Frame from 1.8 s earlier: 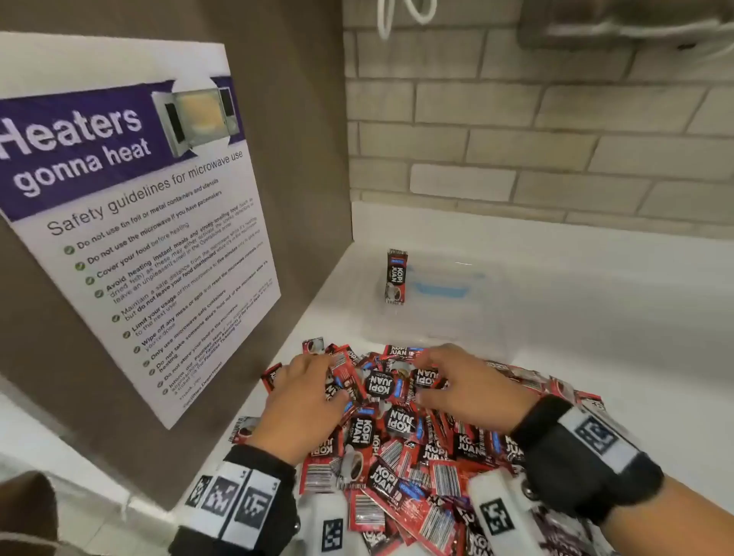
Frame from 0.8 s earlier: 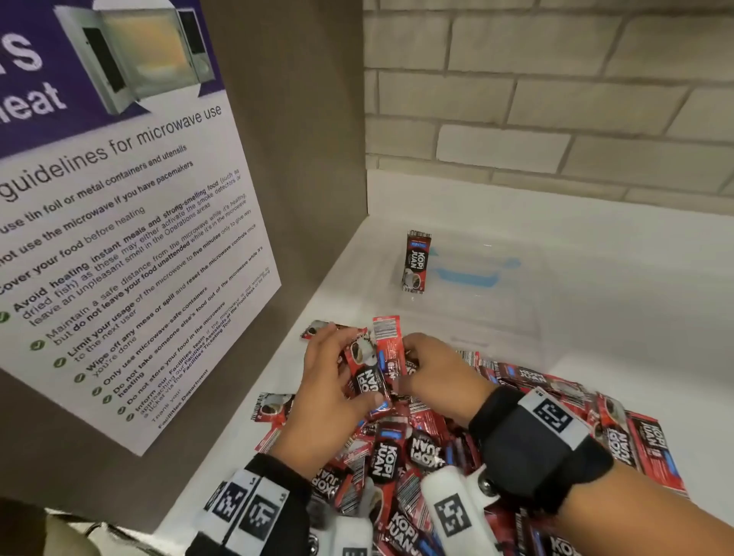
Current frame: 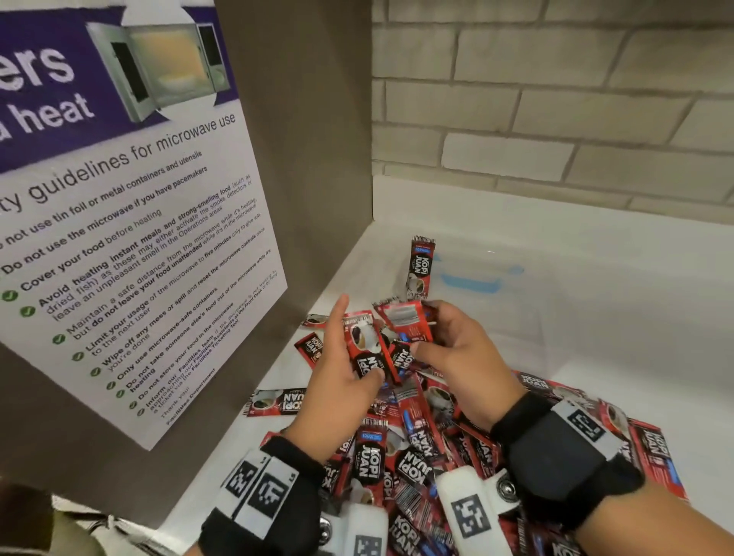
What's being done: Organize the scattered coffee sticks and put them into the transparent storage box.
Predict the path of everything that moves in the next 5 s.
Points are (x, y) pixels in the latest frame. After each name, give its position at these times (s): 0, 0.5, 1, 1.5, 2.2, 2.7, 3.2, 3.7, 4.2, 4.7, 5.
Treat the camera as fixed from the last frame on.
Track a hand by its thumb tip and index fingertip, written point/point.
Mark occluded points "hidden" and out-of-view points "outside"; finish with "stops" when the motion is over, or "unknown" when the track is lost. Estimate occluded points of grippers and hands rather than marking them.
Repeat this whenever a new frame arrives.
bunch of red coffee sticks: (388, 340) (394, 350) (399, 347) (397, 347) (397, 349) (406, 350) (430, 308) (526, 258) (528, 284) stops
left hand: (381, 374)/(354, 291) (377, 376)/(381, 308) (394, 374)/(382, 311) (392, 371)/(379, 318) (392, 383)/(374, 311) (390, 396)/(384, 318) (423, 340)/(433, 280) (519, 278)/(526, 250) (516, 298)/(517, 283) (513, 298)/(511, 274) (511, 294)/(510, 269)
right hand: (411, 347)/(402, 315) (402, 372)/(398, 324) (397, 377)/(401, 320) (404, 376)/(399, 324) (400, 375)/(398, 330) (398, 383)/(395, 332) (430, 336)/(424, 297) (506, 284)/(522, 251) (525, 307)/(549, 278) (546, 299)/(535, 281) (535, 298)/(545, 266)

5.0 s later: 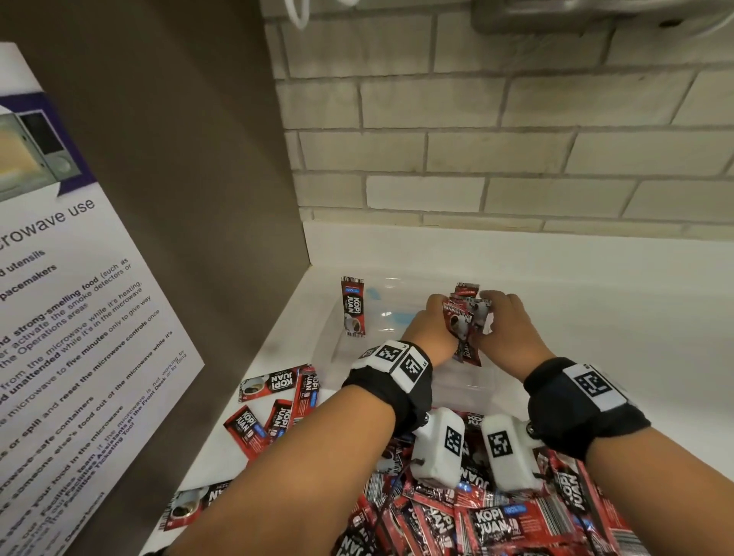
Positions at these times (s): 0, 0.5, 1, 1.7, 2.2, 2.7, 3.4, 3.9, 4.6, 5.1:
left hand: (448, 331)/(444, 304) (456, 342)/(445, 308) (442, 333)/(441, 338) (453, 330)/(449, 338) (359, 321)/(367, 308) (292, 409)/(306, 398) (399, 348)/(387, 355) (393, 360)/(389, 364) (414, 316)/(421, 289) (434, 319)/(433, 313)
right hand: (471, 332)/(476, 298) (473, 334)/(461, 298) (481, 327)/(475, 284) (501, 321)/(488, 281) (473, 320)/(452, 308) (487, 358)/(465, 364) (438, 369)/(458, 377) (432, 377)/(445, 385) (476, 324)/(474, 333) (473, 307)/(466, 297)

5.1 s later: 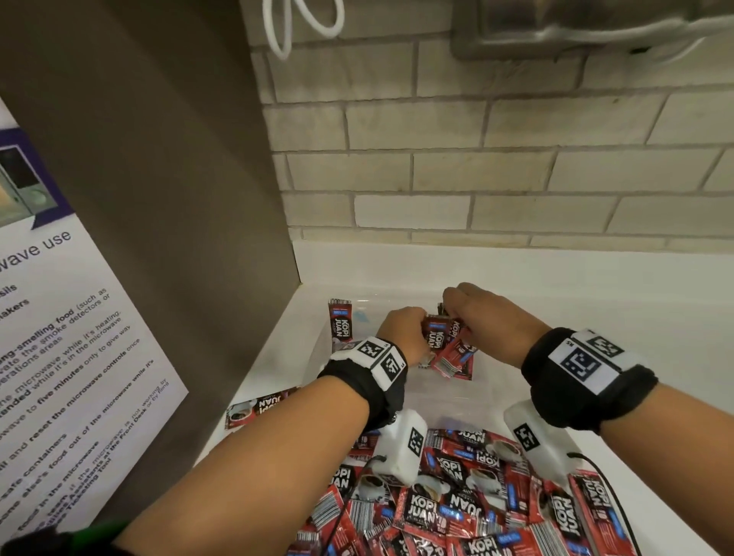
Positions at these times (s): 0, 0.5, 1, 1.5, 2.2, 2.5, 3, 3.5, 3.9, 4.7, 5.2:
bunch of red coffee sticks: hidden hidden hidden hidden hidden hidden hidden (371, 511) (368, 503) (386, 434) (372, 416)
left hand: (424, 339)/(423, 332) (432, 338)/(420, 342) (427, 349)/(420, 349) (414, 347)/(412, 352) (406, 342)/(411, 342) (407, 341)/(414, 342) (374, 340)/(395, 335) outside/(350, 505) (359, 542)/(356, 464) (387, 504)/(378, 444) (374, 463)/(379, 431)
right hand: (461, 326)/(454, 316) (469, 333)/(468, 317) (460, 356)/(469, 358) (440, 389)/(442, 395) (461, 346)/(445, 356) (462, 330)/(438, 320) (453, 358)/(449, 358) (410, 548)/(403, 461) (366, 550)/(393, 450) (369, 423)/(370, 390) (357, 466)/(371, 392)

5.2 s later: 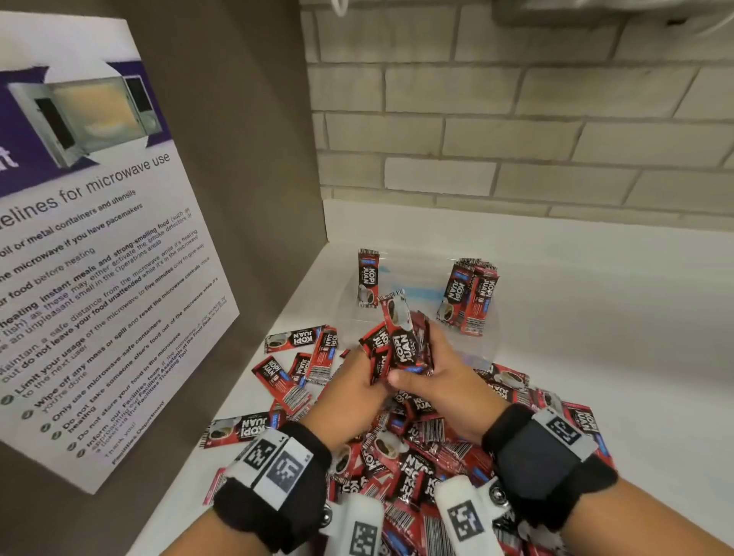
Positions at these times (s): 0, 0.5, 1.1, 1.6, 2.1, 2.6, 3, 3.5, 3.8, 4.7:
bunch of red coffee sticks: (398, 340) (400, 374) (394, 362) (390, 367) (392, 372) (383, 374) (383, 362) (385, 361) (384, 360) (379, 364)
left hand: (397, 378)/(402, 356) (422, 445)/(396, 367) (395, 398)/(389, 354) (387, 402)/(388, 358) (401, 401)/(394, 376) (392, 411)/(384, 363) (375, 392)/(366, 354) (368, 408)/(370, 333) (376, 410)/(368, 342) (380, 399)/(369, 344)
right hand: (384, 375)/(398, 321) (374, 422)/(394, 334) (384, 385)/(392, 346) (396, 397)/(390, 344) (388, 391)/(393, 351) (384, 399)/(385, 371) (386, 379)/(389, 349) (386, 415)/(374, 347) (385, 396)/(383, 359) (391, 350)/(382, 335)

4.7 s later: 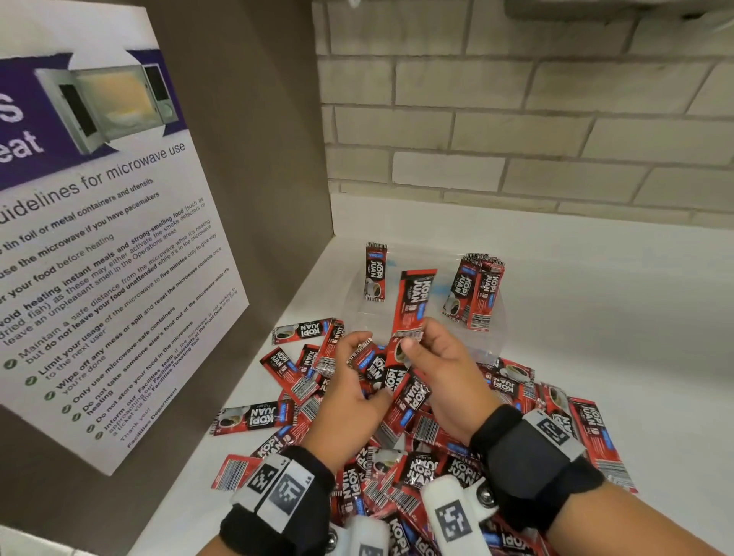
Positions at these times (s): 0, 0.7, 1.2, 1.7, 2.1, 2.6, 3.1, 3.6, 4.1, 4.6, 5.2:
bunch of red coffee sticks: (388, 355) (368, 344) (372, 331) (373, 324) (386, 311) (440, 234) (460, 281) (468, 285) (465, 293) (471, 290) (476, 289)
left hand: (388, 390)/(378, 336) (379, 377)/(354, 320) (384, 366)/(380, 338) (411, 337)/(371, 293) (417, 312)/(397, 267) (452, 235)/(444, 204) (465, 279)/(457, 256) (472, 304)/(454, 259) (446, 307)/(431, 271) (466, 309)/(451, 279) (464, 298)/(469, 304)
right hand: (399, 342)/(391, 328) (408, 363)/(398, 357) (375, 369)/(369, 344) (372, 372)/(360, 339) (382, 349)/(375, 321) (443, 281)/(468, 235) (497, 286)/(505, 263) (488, 307)/(487, 266) (481, 311)/(488, 262) (489, 294)/(485, 265) (485, 302)/(492, 265)

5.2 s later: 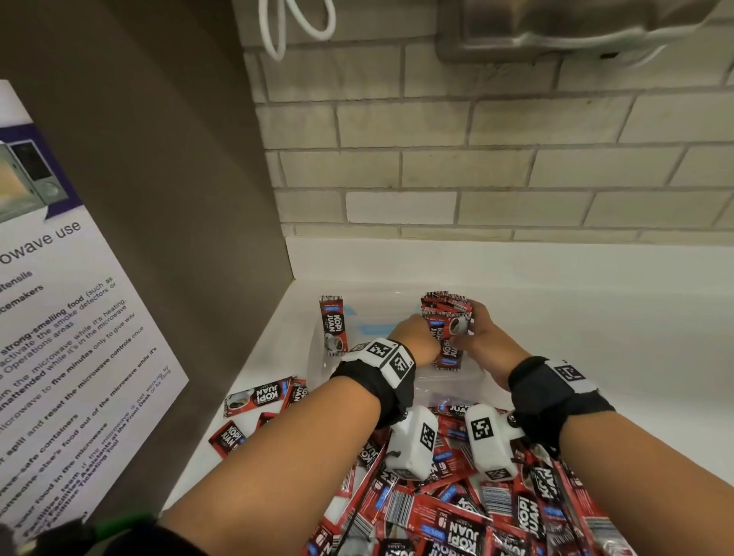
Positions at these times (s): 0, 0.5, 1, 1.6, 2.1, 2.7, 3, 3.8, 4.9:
bunch of red coffee sticks: hidden hidden hidden hidden hidden (389, 479) (361, 511) (347, 495) (371, 434)
left hand: (430, 341)/(436, 347) (424, 327)/(427, 343) (414, 337)/(416, 337) (410, 328)/(412, 313) (403, 331)/(409, 298) (358, 406)/(369, 389) outside/(341, 478) (332, 529)/(311, 493) (362, 458)/(343, 415)
right hand: (451, 345)/(455, 303) (451, 336)/(447, 308) (458, 347)/(457, 309) (459, 344)/(452, 310) (463, 343)/(469, 303) (432, 455)/(424, 407) outside/(386, 452) (349, 553)/(387, 442) (363, 440)/(355, 405)

